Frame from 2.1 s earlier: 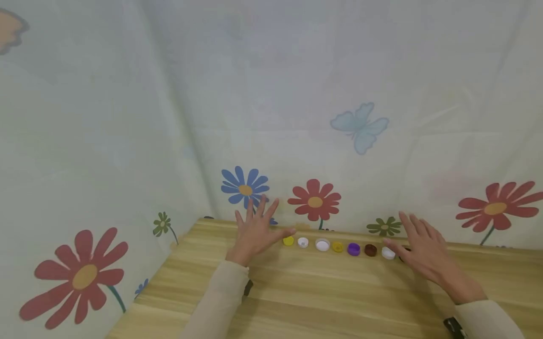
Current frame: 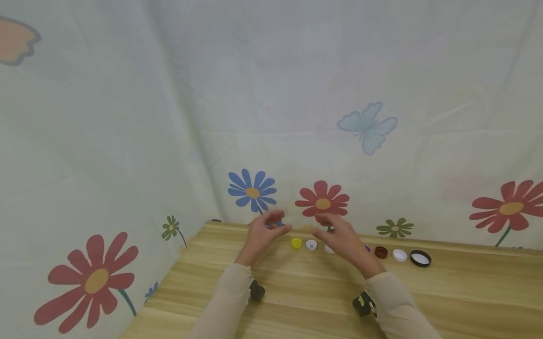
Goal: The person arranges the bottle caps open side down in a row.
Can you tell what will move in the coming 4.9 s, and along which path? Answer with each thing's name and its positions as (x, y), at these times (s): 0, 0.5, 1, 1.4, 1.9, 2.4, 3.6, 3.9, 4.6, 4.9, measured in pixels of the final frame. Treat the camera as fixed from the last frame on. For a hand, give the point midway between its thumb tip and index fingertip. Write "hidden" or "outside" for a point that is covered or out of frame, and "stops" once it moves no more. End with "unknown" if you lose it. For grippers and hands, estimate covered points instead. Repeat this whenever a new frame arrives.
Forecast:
left hand: (282, 218) (281, 221) (281, 224) (284, 230) (285, 234) (287, 237) stops
right hand: (308, 222) (301, 227) (297, 230) (295, 232) stops

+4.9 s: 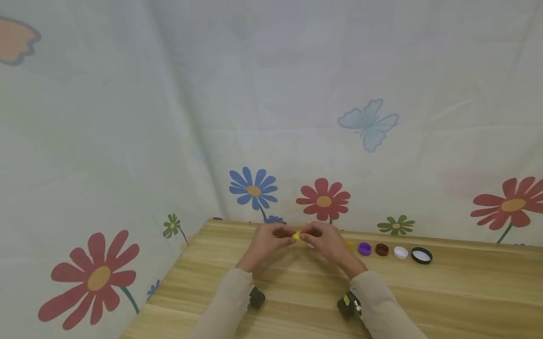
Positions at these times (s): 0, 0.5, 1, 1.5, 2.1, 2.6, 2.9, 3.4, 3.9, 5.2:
bright yellow bottle cap: (297, 235) (296, 236) (295, 237) (295, 239) (293, 242) (292, 247) (291, 249) (289, 251) stops
left hand: (290, 234) (288, 235) (288, 235) (288, 238) (287, 242) (286, 246) (285, 249) (283, 251) (282, 251) (293, 235)
right hand: (294, 233) (293, 235) (293, 234) (292, 238) (291, 241) (290, 247) (289, 249) (287, 251) (287, 252) (299, 233)

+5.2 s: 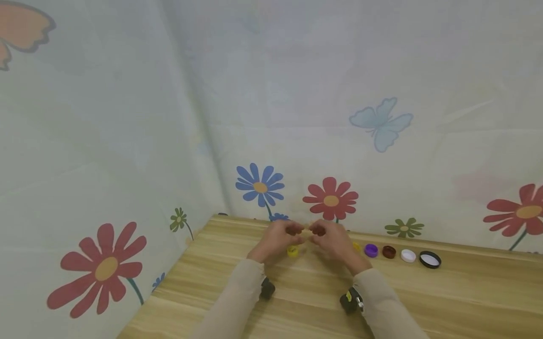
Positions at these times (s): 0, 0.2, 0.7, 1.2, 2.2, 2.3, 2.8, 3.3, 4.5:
left hand: (298, 233) (299, 234) (303, 237) (310, 237) (307, 233) (306, 233) (307, 234) stops
right hand: (304, 232) (309, 231) (313, 233) (315, 236) (310, 233) (311, 232) (311, 232) (312, 237) (309, 237)

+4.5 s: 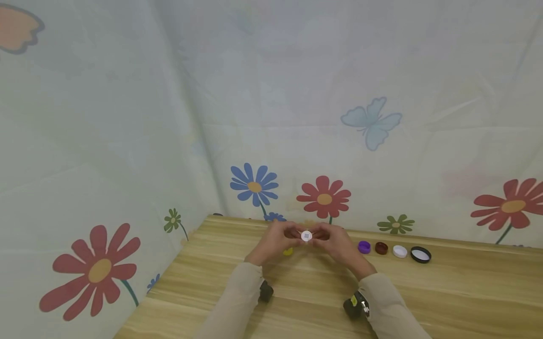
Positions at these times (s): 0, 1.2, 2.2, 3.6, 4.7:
small white bottle cap: (306, 235) (306, 242) (304, 247) (306, 252) (306, 252)
left hand: (299, 236) (301, 240) (299, 247) (301, 242) (321, 235)
right hand: (303, 236) (303, 241) (301, 246) (305, 242) (326, 234)

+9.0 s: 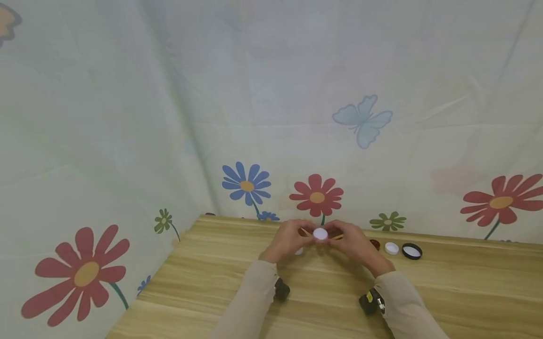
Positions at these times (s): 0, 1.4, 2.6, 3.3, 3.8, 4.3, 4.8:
wide white bottle cap: (320, 234) (318, 244) (317, 249) (320, 252) hidden hidden hidden
left hand: (313, 233) (312, 244) (310, 248) (322, 238) (331, 236) stops
right hand: (316, 233) (313, 244) (314, 248) (324, 238) (338, 235) stops

